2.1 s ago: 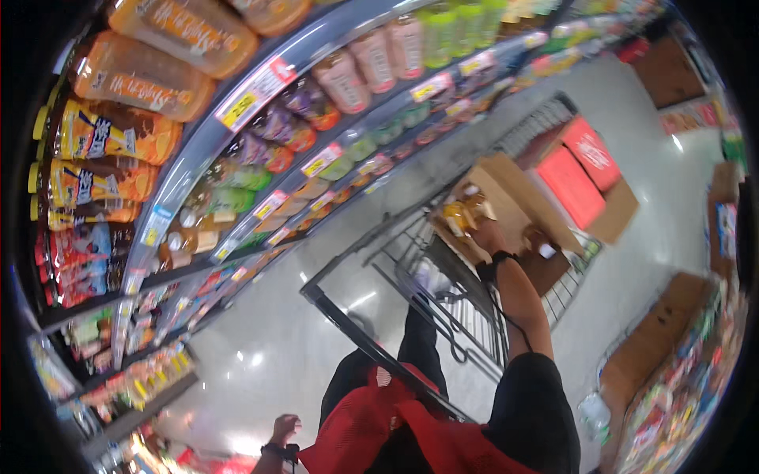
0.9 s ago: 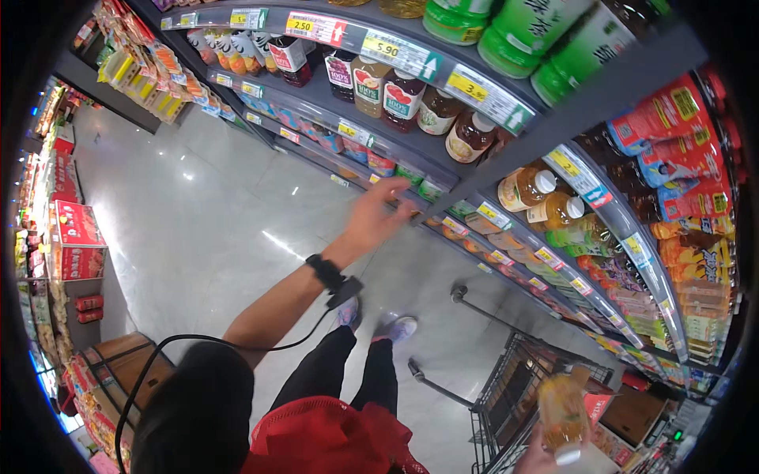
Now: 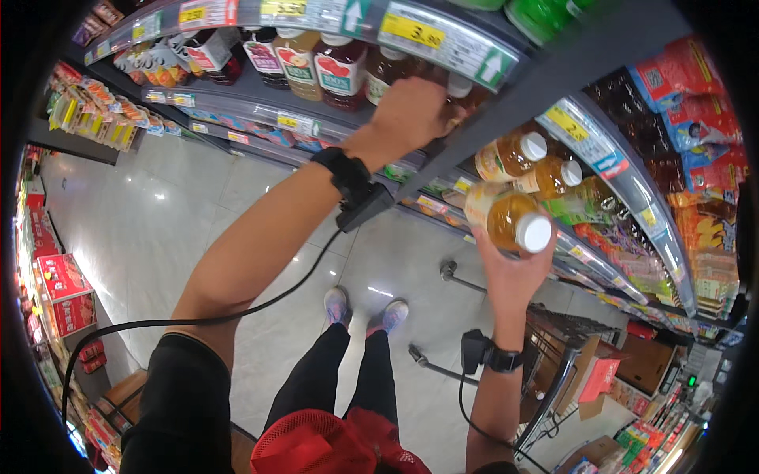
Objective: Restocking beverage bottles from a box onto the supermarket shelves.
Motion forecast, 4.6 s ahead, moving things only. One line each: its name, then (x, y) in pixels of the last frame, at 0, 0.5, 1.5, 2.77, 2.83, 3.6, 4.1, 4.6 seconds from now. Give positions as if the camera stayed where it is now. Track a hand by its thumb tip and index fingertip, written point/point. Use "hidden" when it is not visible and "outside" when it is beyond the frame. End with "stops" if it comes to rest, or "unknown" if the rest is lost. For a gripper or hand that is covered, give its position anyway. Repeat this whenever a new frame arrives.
yellow tea bottle with white cap: (508, 218) (512, 191) (396, 101) (417, 106) (422, 104) (421, 110) (411, 104) (414, 101)
dark tea bottle with pink label: (457, 104) (444, 104) (432, 113) stops
left hand: (462, 113)/(441, 95) (438, 111)/(433, 93) (376, 141)/(356, 94) (405, 145)/(374, 101) (406, 147)/(377, 101) (398, 152)/(376, 104) (393, 148)/(376, 105) (398, 141)/(385, 104)
right hand: (481, 228)/(537, 205) (484, 201)/(542, 184) (366, 119)/(418, 85) (401, 25)/(426, 3) (395, 6)/outside (384, 16)/(409, 4) (391, 126)/(454, 92) (395, 100)/(445, 70)

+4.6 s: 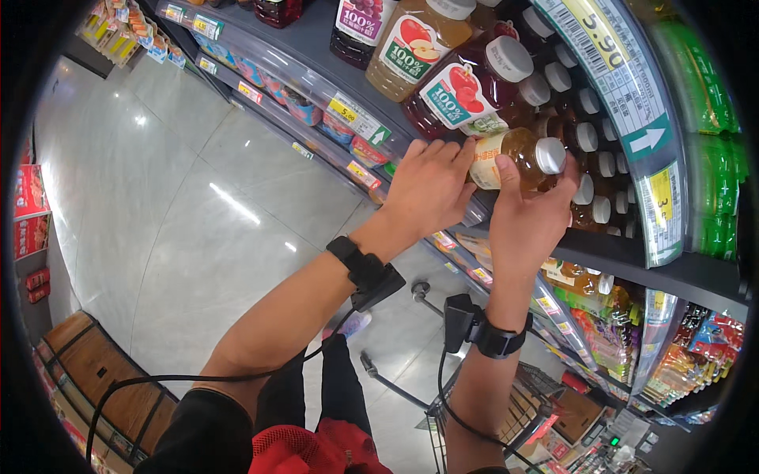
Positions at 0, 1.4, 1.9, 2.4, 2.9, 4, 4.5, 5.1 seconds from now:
left hand: (468, 190)/(473, 142) (468, 135)/(435, 63) (458, 131)/(426, 74) (464, 132)/(432, 70) (462, 133)/(429, 64) (476, 144)/(472, 116) (284, 319)/(294, 308) (266, 350)/(263, 337)
right hand: (505, 159)/(568, 154) (545, 110)/(561, 102) (521, 85)/(523, 80) (519, 57)/(527, 44) (500, 177)/(523, 142) (432, 436)/(439, 424) (485, 406)/(488, 402) (471, 391)/(483, 381)

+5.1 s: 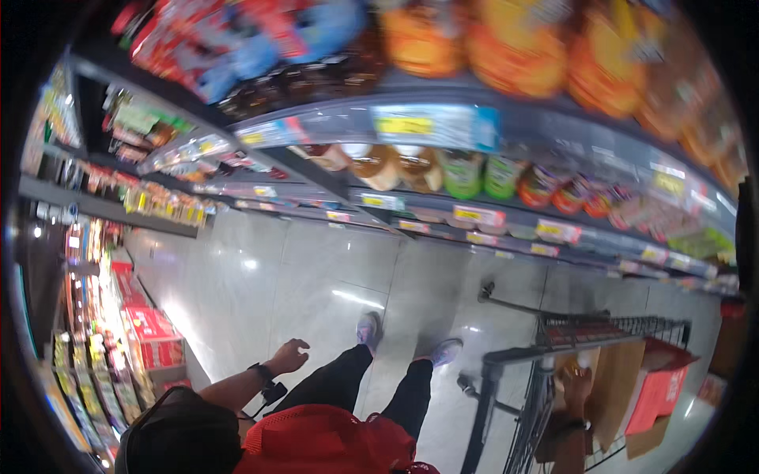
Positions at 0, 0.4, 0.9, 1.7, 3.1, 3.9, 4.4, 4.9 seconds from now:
yellow tea bottle with white cap: (300, 153) (300, 153) (300, 153) (300, 153) (295, 143) (280, 136) stops
yellow tea bottle with white cap: (572, 370) outside (291, 182) (305, 161) (367, 247) (365, 206) (357, 155) (366, 155)
dark tea bottle with pink label: (301, 147) (301, 147) (301, 147) (301, 147) (301, 147) (294, 164) (282, 168) (307, 156)
left hand: (305, 355)/(306, 348) (307, 350)/(310, 344) (282, 368)/(284, 364) (288, 373)/(290, 371) (291, 147)/(286, 127) (292, 151)/(291, 137) (281, 158)/(276, 143) (299, 151)/(300, 139)
right hand: (558, 378)/(572, 362) (487, 433)/(552, 422) (273, 197)/(297, 168) (284, 173)/(306, 150) (336, 257)/(383, 241) (327, 225)/(372, 195) (316, 172)/(350, 140) (326, 169)/(353, 138)

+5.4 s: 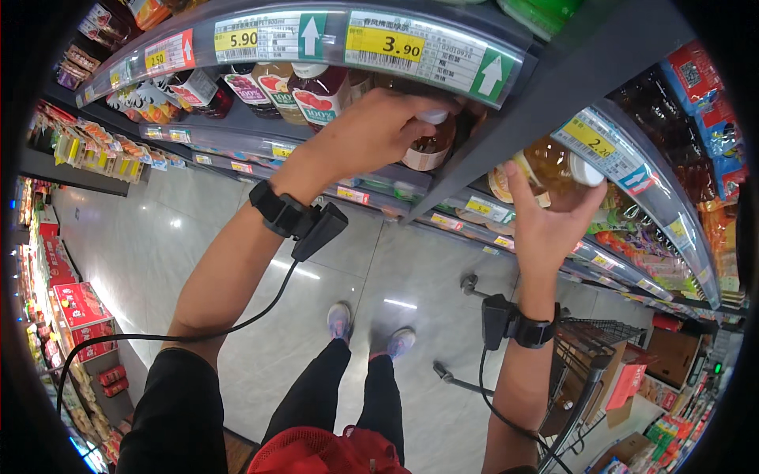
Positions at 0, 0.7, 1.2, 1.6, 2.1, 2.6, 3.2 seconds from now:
yellow tea bottle with white cap: (557, 166) (483, 109) (484, 108) (477, 110) (474, 117) (472, 119) (471, 128)
dark tea bottle with pink label: (429, 140) (437, 138) (437, 134) (426, 134) (425, 135) (423, 134) (404, 128)
left hand: (434, 130)/(447, 115) (433, 135)/(447, 112) (437, 155)/(439, 105) (429, 155)/(432, 102) (423, 154)/(430, 104) (422, 155)/(425, 102) (357, 243)/(353, 211)
right hand: (511, 165)/(574, 149) (526, 128)/(527, 110) (525, 120)/(532, 103) (511, 119)/(519, 98) (500, 129)/(505, 115) (510, 126)/(517, 106) (420, 362)/(439, 343)

